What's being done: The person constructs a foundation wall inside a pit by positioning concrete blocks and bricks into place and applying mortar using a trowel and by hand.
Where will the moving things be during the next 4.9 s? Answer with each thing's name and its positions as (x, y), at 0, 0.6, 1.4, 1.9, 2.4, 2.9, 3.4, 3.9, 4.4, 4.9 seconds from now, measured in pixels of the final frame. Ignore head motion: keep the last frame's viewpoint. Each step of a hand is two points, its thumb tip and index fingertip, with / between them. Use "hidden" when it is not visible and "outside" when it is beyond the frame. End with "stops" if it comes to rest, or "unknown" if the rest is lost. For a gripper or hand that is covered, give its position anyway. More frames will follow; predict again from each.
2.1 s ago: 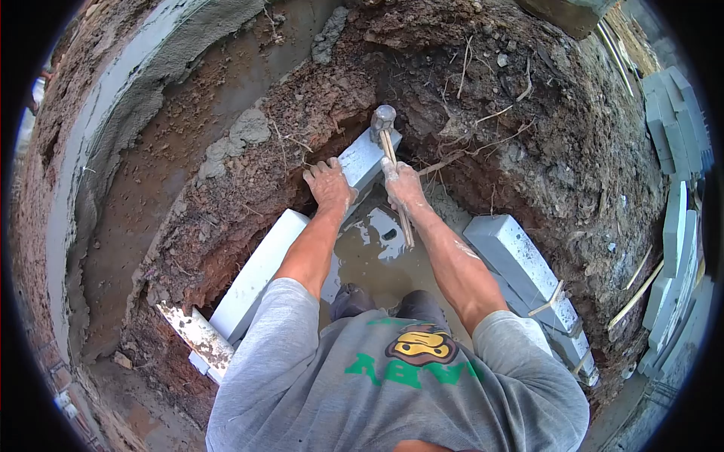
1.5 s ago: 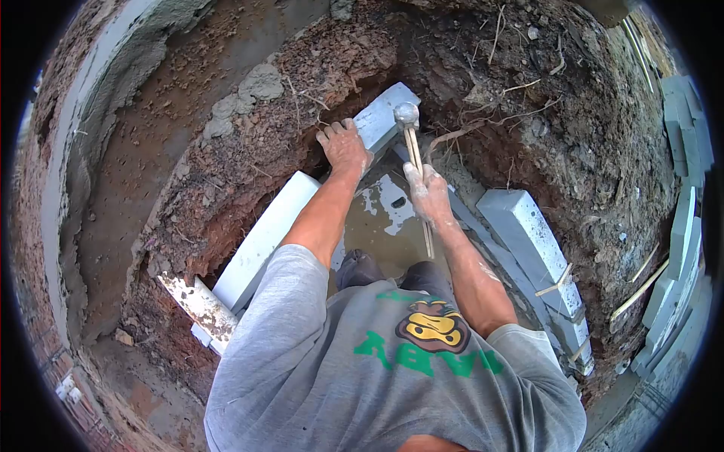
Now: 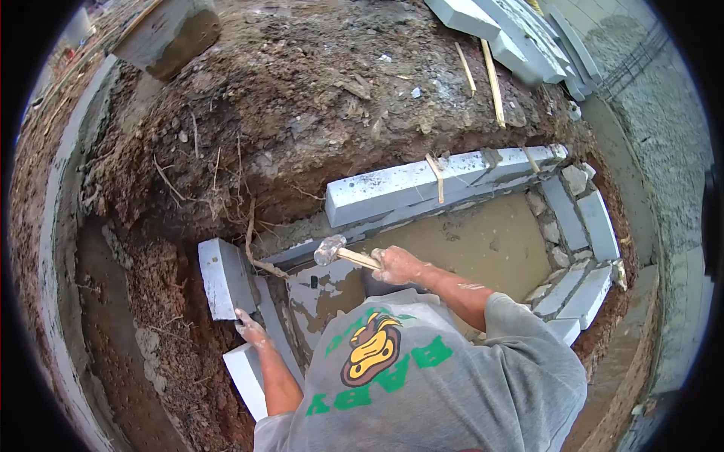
hammer with wooden handle: (351, 255) (414, 115) (404, 54) (413, 56) stops
left hand: (236, 309)/(239, 312) (280, 293)/(281, 299) (304, 253)/(312, 260) (307, 250)/(311, 256) (318, 260)/(324, 268) (312, 295)/(316, 298) (298, 292)/(301, 297) (319, 259)/(321, 264) (416, 155)/(410, 159) (400, 214)/(399, 218)
right hand: (376, 275)/(380, 265) (426, 141)/(437, 133) (417, 59)/(421, 49) (392, 73)/(400, 57) (380, 88)/(385, 71) (368, 87)/(374, 68) (424, 159)/(432, 144) (451, 139)/(458, 133) (523, 143)/(524, 144) (518, 262)/(516, 266)

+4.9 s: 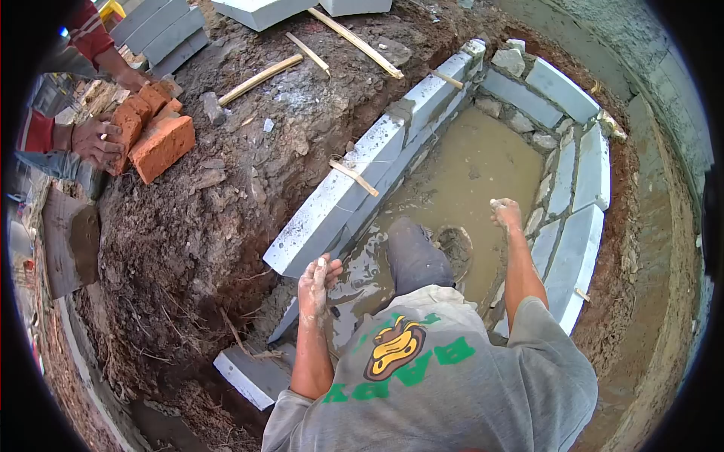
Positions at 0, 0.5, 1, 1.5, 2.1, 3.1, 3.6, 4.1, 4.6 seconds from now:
left hand: (321, 260)/(328, 258) (312, 153)/(315, 153) outside outside outside outside outside stops
right hand: (490, 201)/(492, 204) (449, 90)/(451, 94) (509, 103)/(510, 107) (519, 86)/(521, 90) (509, 53)/(510, 55) outside outside outside outside

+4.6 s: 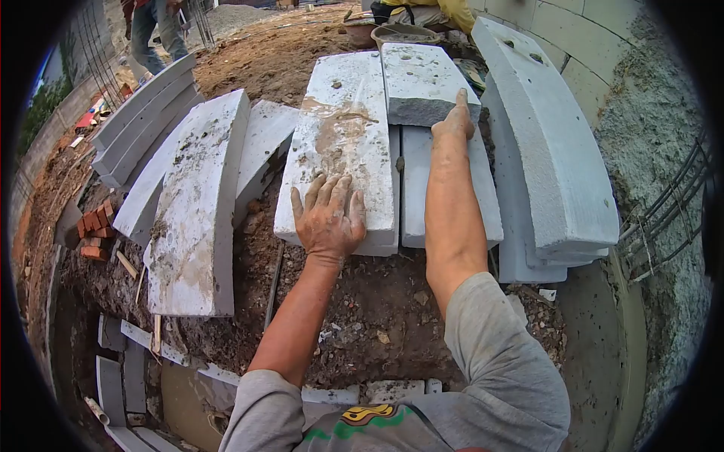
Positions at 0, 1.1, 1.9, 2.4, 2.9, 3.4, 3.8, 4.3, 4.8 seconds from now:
pale concrete block with broken end: (427, 81) (417, 187) (440, 188) (412, 244) outside (186, 441) (175, 448) outside hidden
left hand: (355, 195)/(346, 178) (352, 202)/(332, 180) (217, 424)/(216, 421) (234, 448)/(238, 448) (218, 420)/(220, 416) outside outside outside outside
right hand: (460, 87)/(455, 110) (434, 261)/(494, 221) (431, 193)/(455, 149) (387, 254)/(423, 181) outside outside/(146, 431) outside outside unknown

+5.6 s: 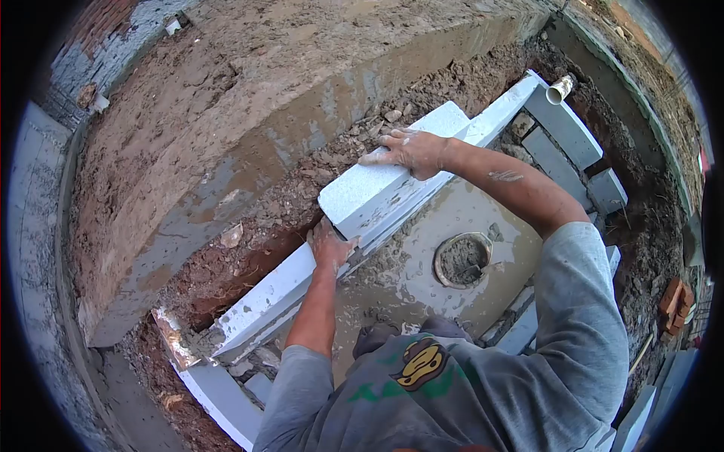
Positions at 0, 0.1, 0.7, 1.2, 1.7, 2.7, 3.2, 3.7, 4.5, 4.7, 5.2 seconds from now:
pale concrete block with broken end: (394, 175) (392, 172) (380, 167) (377, 162) (386, 166) (396, 166) (397, 170) (392, 169) stops
left hand: (358, 242)/(326, 215) (358, 243)/(327, 217) (345, 240)/(326, 222) (337, 196)/(314, 189) (341, 200)/(316, 194) (404, 188)/(382, 148) (368, 176)/(331, 154) (352, 207)/(319, 184) stops
right hand: (412, 169)/(362, 163) (412, 172)/(365, 162) (421, 180)/(444, 133) (443, 132)/(469, 133) (462, 151)/(476, 148) (472, 328)/(471, 333) (472, 321)/(471, 324) (476, 317)/(475, 322) stops

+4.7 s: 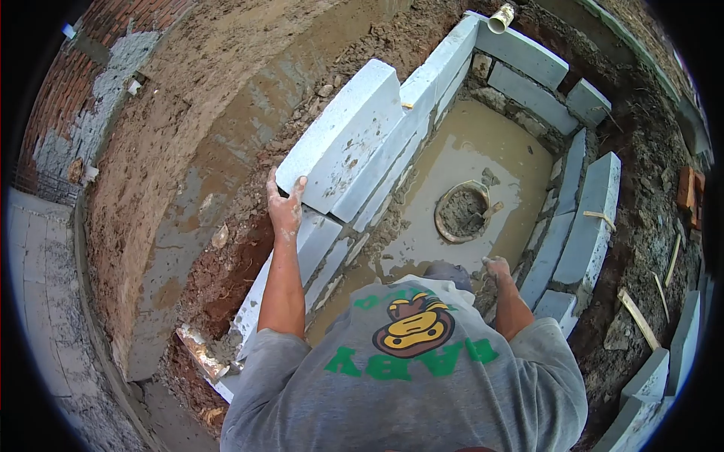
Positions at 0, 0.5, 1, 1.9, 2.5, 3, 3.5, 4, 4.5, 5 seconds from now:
left hand: (304, 179)/(275, 171) (305, 179)/(275, 171) (306, 178)/(275, 171) (305, 179)/(275, 171) (275, 187)/(255, 182) (285, 147)/(253, 136) (285, 123)/(251, 120) (289, 119)/(252, 112) (294, 108)/(255, 105) (286, 92)/(248, 99)
right hand: (483, 259)/(487, 264) (482, 261)/(486, 265) (480, 256)/(484, 260) (478, 256)/(482, 259) (486, 241)/(489, 248) (480, 255)/(482, 262) (493, 248)/(496, 254) (504, 235)/(507, 241) (519, 225)/(523, 233) (519, 256)/(522, 265)

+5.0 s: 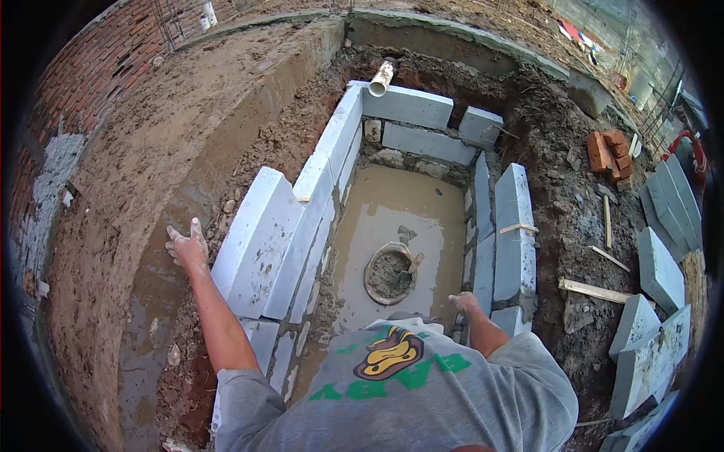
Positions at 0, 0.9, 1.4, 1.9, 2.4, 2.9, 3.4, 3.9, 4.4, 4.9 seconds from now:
left hand: (195, 219)/(166, 228) (192, 220)/(166, 229) (199, 224)/(170, 232) (209, 222)/(176, 226) (211, 206)/(176, 226) (201, 190)/(171, 232) (193, 190)/(169, 227) (271, 103)/(252, 110) (397, 136)/(387, 135) (403, 170)/(396, 169)
right hand: (449, 297)/(456, 302) (438, 319)/(446, 321) (443, 319)/(452, 321) (435, 301)/(440, 306) (439, 272)/(442, 274) (462, 274)/(465, 279) (459, 286)/(463, 294) (462, 289)/(464, 294) (456, 277)/(454, 287) (425, 229)/(429, 237)

